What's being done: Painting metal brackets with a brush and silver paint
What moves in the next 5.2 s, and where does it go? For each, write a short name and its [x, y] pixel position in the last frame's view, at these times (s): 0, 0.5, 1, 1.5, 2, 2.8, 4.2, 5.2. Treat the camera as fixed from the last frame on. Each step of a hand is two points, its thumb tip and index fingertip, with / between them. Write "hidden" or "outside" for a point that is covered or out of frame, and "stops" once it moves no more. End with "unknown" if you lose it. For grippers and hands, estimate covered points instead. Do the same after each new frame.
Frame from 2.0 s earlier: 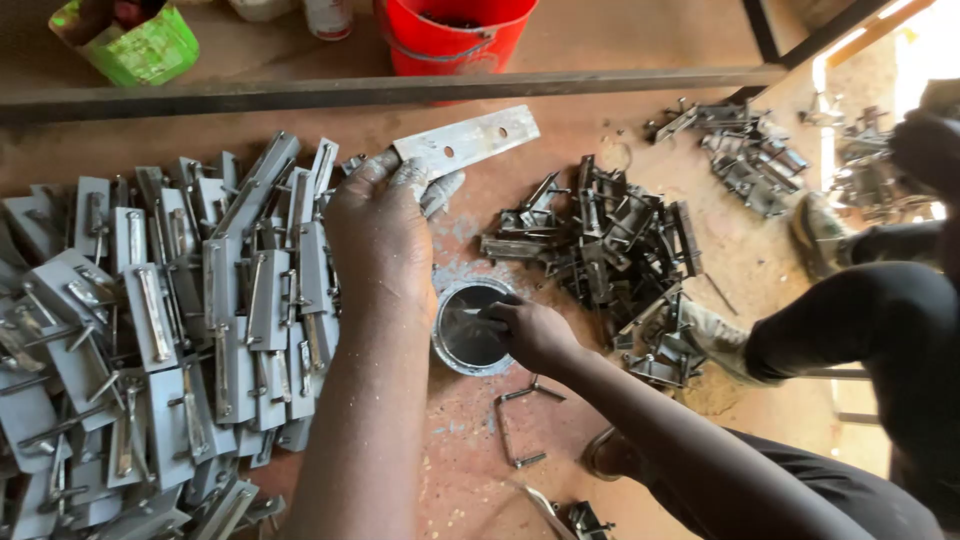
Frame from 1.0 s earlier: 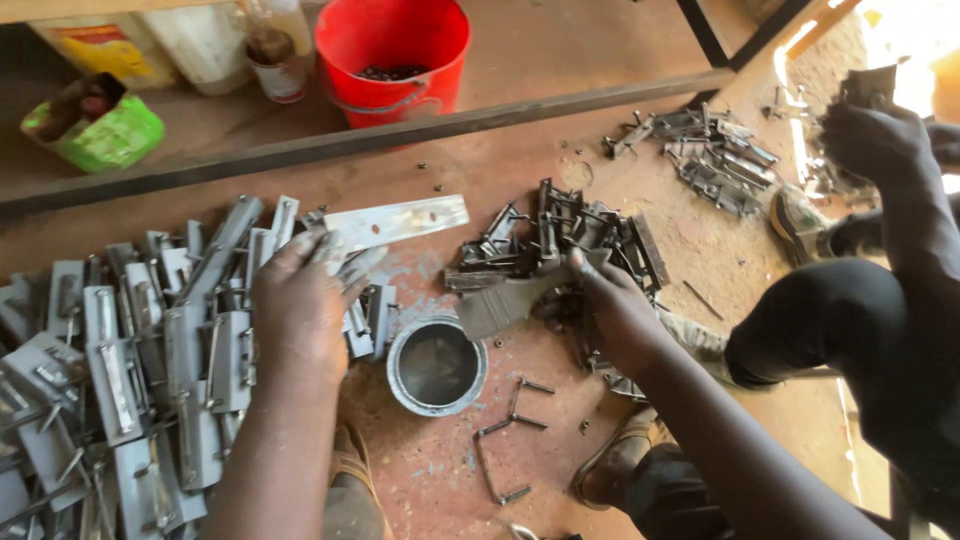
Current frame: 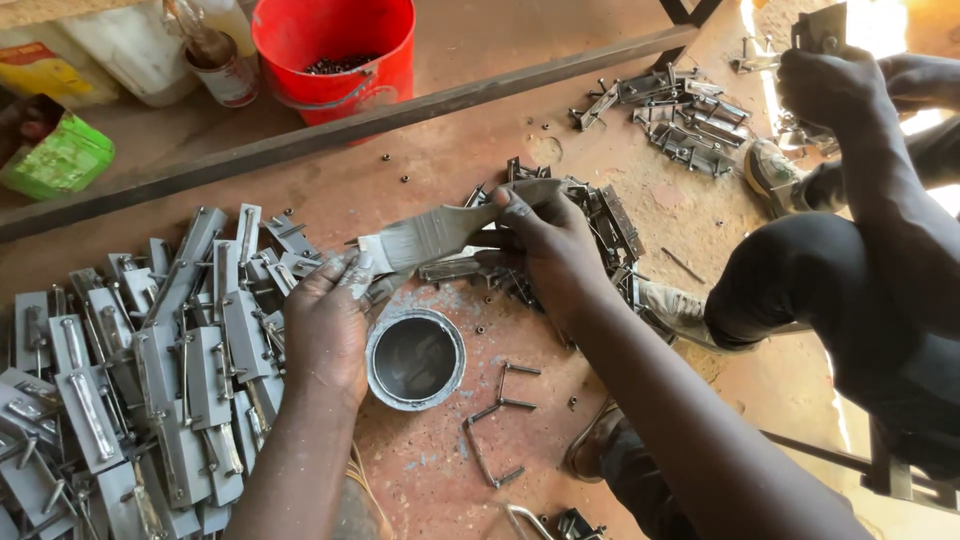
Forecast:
metal angle bracket with holes: [384, 260] [401, 250] [434, 261] [403, 246] [394, 238] [439, 262] [488, 305] [371, 256]
flat paintbrush: [462, 224] [491, 210] [474, 215] [547, 189] [537, 199] [479, 221] [499, 210] [545, 208]
left hand: [372, 255]/[376, 248] [368, 258]/[367, 245] [393, 255]/[395, 248] [334, 259]/[337, 250] [322, 251]/[325, 243] [384, 254]/[390, 249] [431, 300]/[441, 286] [301, 275]/[294, 265]
right hand: [495, 190]/[497, 197] [523, 177]/[525, 183] [512, 183]/[511, 193] [572, 158]/[574, 168] [566, 165]/[567, 176] [510, 182]/[512, 192] [520, 169]/[521, 175] [570, 180]/[570, 185]

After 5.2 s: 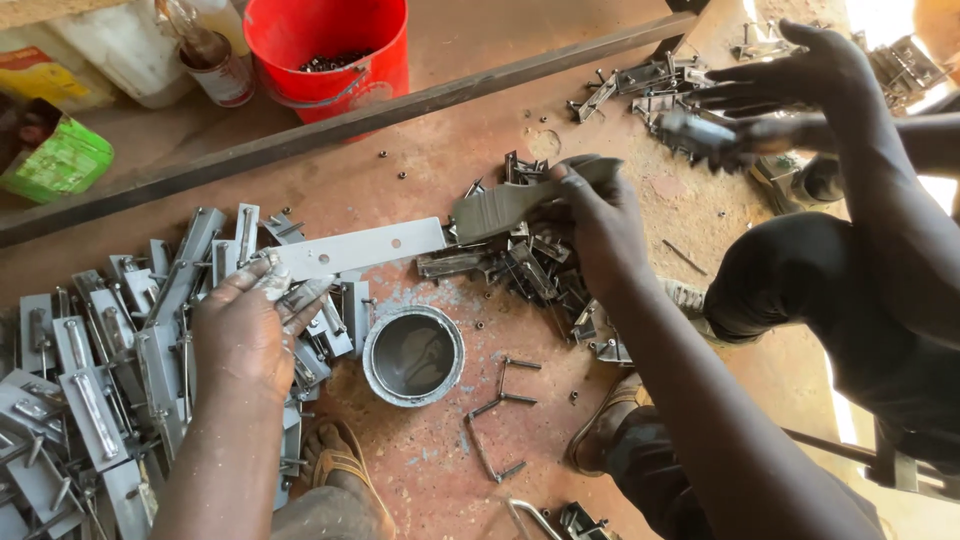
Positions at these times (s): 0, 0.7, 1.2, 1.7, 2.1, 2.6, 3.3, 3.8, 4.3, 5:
metal angle bracket with holes: [357, 249] [379, 270] [327, 275] [270, 298] [297, 278] [384, 293] [373, 291] [356, 265] [415, 274] [376, 205]
flat paintbrush: [530, 197] [553, 203] [550, 193] [543, 193] [539, 195] [439, 240] [434, 263] [505, 198] [435, 230] [450, 295]
left hand: [285, 269]/[279, 259] [311, 270]/[317, 259] [267, 301]/[276, 281] [238, 294]/[234, 300] [232, 321]/[216, 278] [308, 295]/[310, 285] [345, 283]/[351, 278] [276, 268]/[280, 259] [342, 272]/[350, 268] [343, 260]/[344, 259]
right hand: [554, 167]/[555, 173] [567, 171]/[571, 178] [572, 162]/[577, 173] [567, 164]/[565, 175] [563, 163]/[564, 177] [456, 222]/[456, 220] [425, 268]/[422, 255] [517, 183]/[513, 201] [462, 206]/[459, 208] [452, 296]/[454, 289]

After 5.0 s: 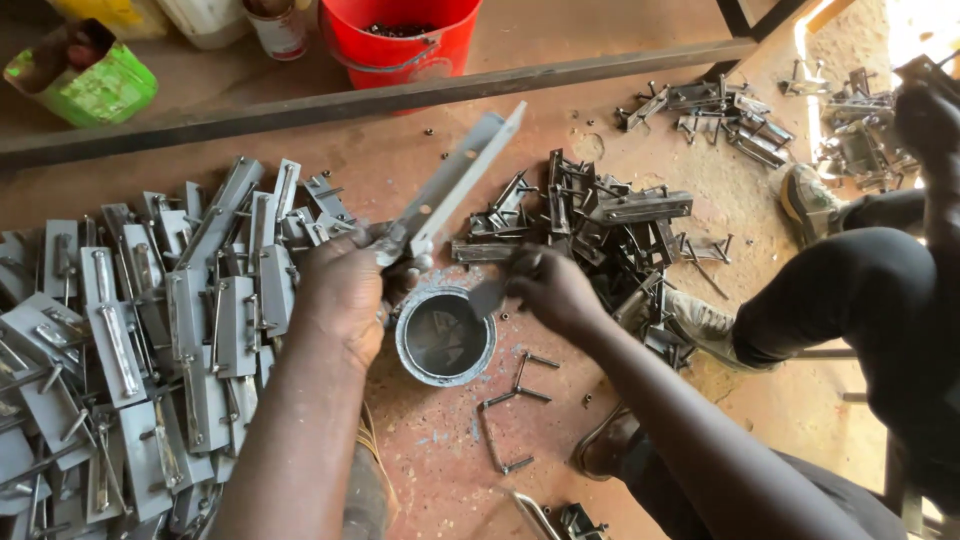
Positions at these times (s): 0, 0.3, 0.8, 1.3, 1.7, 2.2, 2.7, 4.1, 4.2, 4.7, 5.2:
metal angle bracket with holes: [453, 183] [426, 169] [411, 148] [454, 146] [483, 213] [507, 294] [500, 291] [483, 269] [487, 274] [457, 240] [461, 245]
flat paintbrush: [499, 287] [441, 324] [443, 319] [472, 352] [613, 260] [550, 269] [544, 268] [612, 225] [576, 234] [636, 213] [627, 202]
left hand: [410, 235]/[411, 234] [375, 215]/[386, 214] [372, 188]/[382, 188] [409, 183]/[420, 181] [413, 213]/[423, 216] [464, 296]/[482, 282] [463, 284]/[480, 278] [417, 248]/[423, 237] [438, 256]/[444, 249] [385, 235]/[390, 222] [397, 234]/[401, 224]
right hand: [503, 288]/[503, 281] [436, 325]/[432, 317] [449, 332]/[442, 323] [470, 356]/[464, 348] [645, 230]/[648, 238] [575, 230]/[573, 242] [571, 228]/[567, 242] [637, 194]/[621, 215] [614, 193]/[594, 209] [663, 185]/[652, 205] [672, 166]/[662, 189]

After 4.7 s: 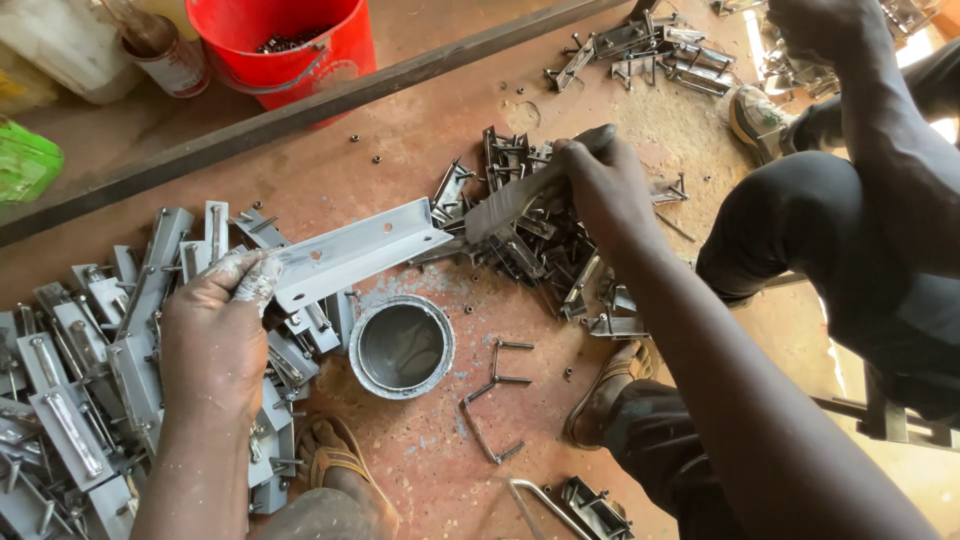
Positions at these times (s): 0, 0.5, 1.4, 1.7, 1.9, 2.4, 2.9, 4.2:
metal angle bracket with holes: [357, 253] [359, 259] [347, 252] [361, 260] [379, 264] [367, 251] [373, 249] [320, 286]
flat paintbrush: [535, 185] [520, 176] [503, 202] [438, 193] [401, 222] [429, 209] [461, 172] [492, 152]
left hand: [274, 266]/[279, 251] [281, 264]/[288, 251] [267, 261]/[271, 252] [284, 265]/[294, 253] [309, 268]/[316, 256] [271, 263]/[284, 254] [280, 267]/[291, 256] [269, 275]/[292, 264]
right hand: [556, 149]/[548, 173] [555, 128]/[552, 154] [529, 161]/[530, 176] [477, 167]/[472, 177] [426, 200]/[425, 196] [456, 181]/[455, 181] [491, 143]/[489, 150] [523, 131]/[523, 138]

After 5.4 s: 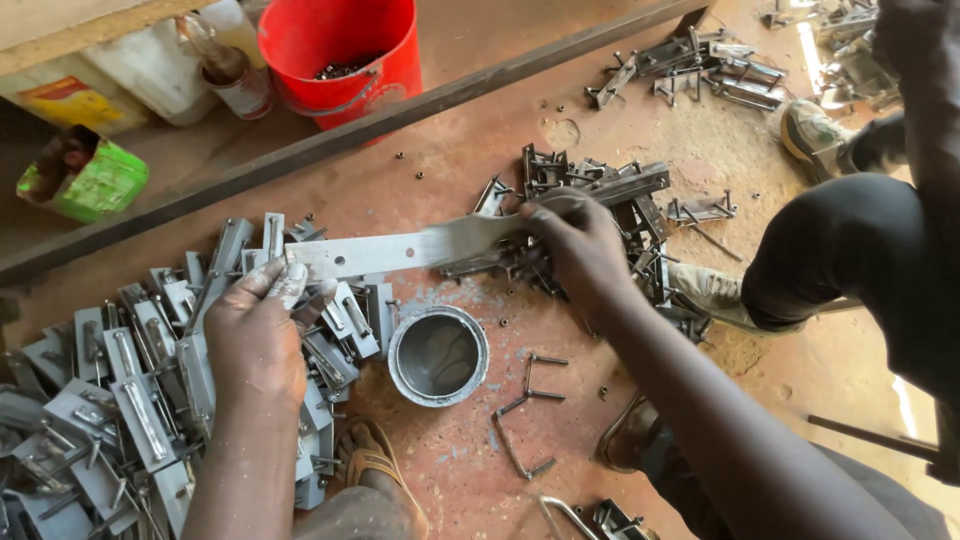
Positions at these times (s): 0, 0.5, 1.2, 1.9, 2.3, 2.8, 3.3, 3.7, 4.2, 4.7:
metal angle bracket with holes: [372, 253] [368, 264] [417, 267] [412, 469] outside [417, 519] [407, 534] [414, 525] outside [494, 448]
flat paintbrush: [495, 229] [560, 321] [559, 402] outside outside outside outside outside outside [511, 366]
square metal U-bolt: [534, 376] [534, 376] [550, 356] outside hidden hidden hidden outside outside outside
left hand: [298, 270]/[295, 260] [307, 284]/[304, 252] [362, 269]/[374, 264] [330, 490]/[336, 465] outside/[357, 531] [355, 530]/[356, 506] outside/[357, 515] [359, 536]/[361, 505] outside/[361, 511] [443, 392]/[461, 378]
right hand: [523, 204]/[525, 204] [539, 292]/[538, 296] [548, 372]/[543, 374] outside/[533, 518] outside outside outside outside outside [498, 386]/[466, 384]

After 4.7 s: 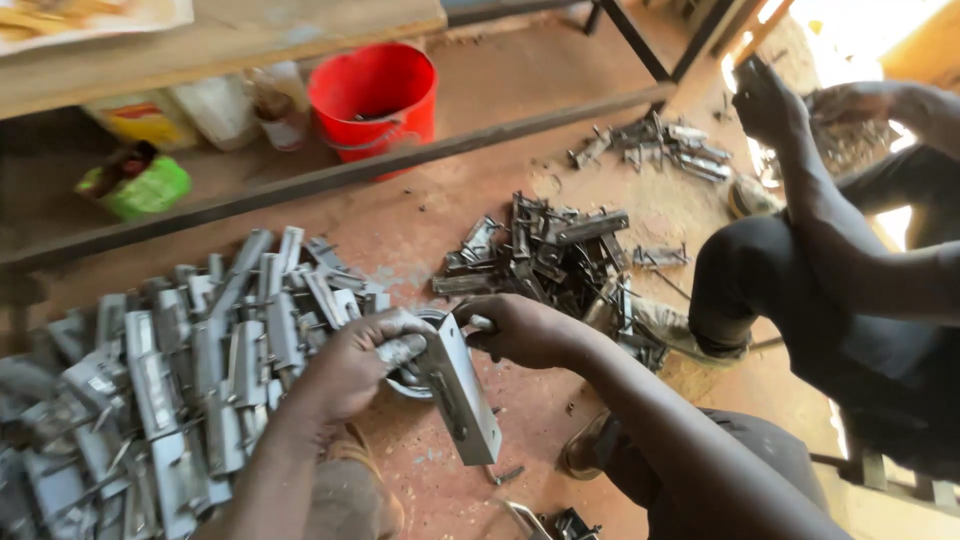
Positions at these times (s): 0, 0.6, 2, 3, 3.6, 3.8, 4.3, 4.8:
metal angle bracket with holes: [462, 390] [460, 299] [465, 275] [420, 319] [425, 325] [419, 316] [427, 317] [418, 276]
flat paintbrush: [480, 324] [534, 348] [507, 354] [471, 312] [473, 306] [462, 313] [457, 302] [554, 214]
square metal U-bolt: [447, 397] [470, 298] [471, 280] hidden hidden hidden hidden hidden
left hand: [426, 344]/[441, 334] [394, 245]/[400, 241] [469, 295]/[481, 308] [426, 331]/[379, 345] [421, 327]/[379, 350] [413, 318]/[386, 343] [417, 315]/[393, 345] [412, 293]/[418, 298]
right hand: [469, 338]/[444, 336] [491, 307]/[489, 321] [467, 302]/[463, 317] [470, 305]/[478, 304] [484, 297]/[485, 295] [470, 315]/[469, 302] [470, 308]/[462, 297] [564, 209]/[565, 210]

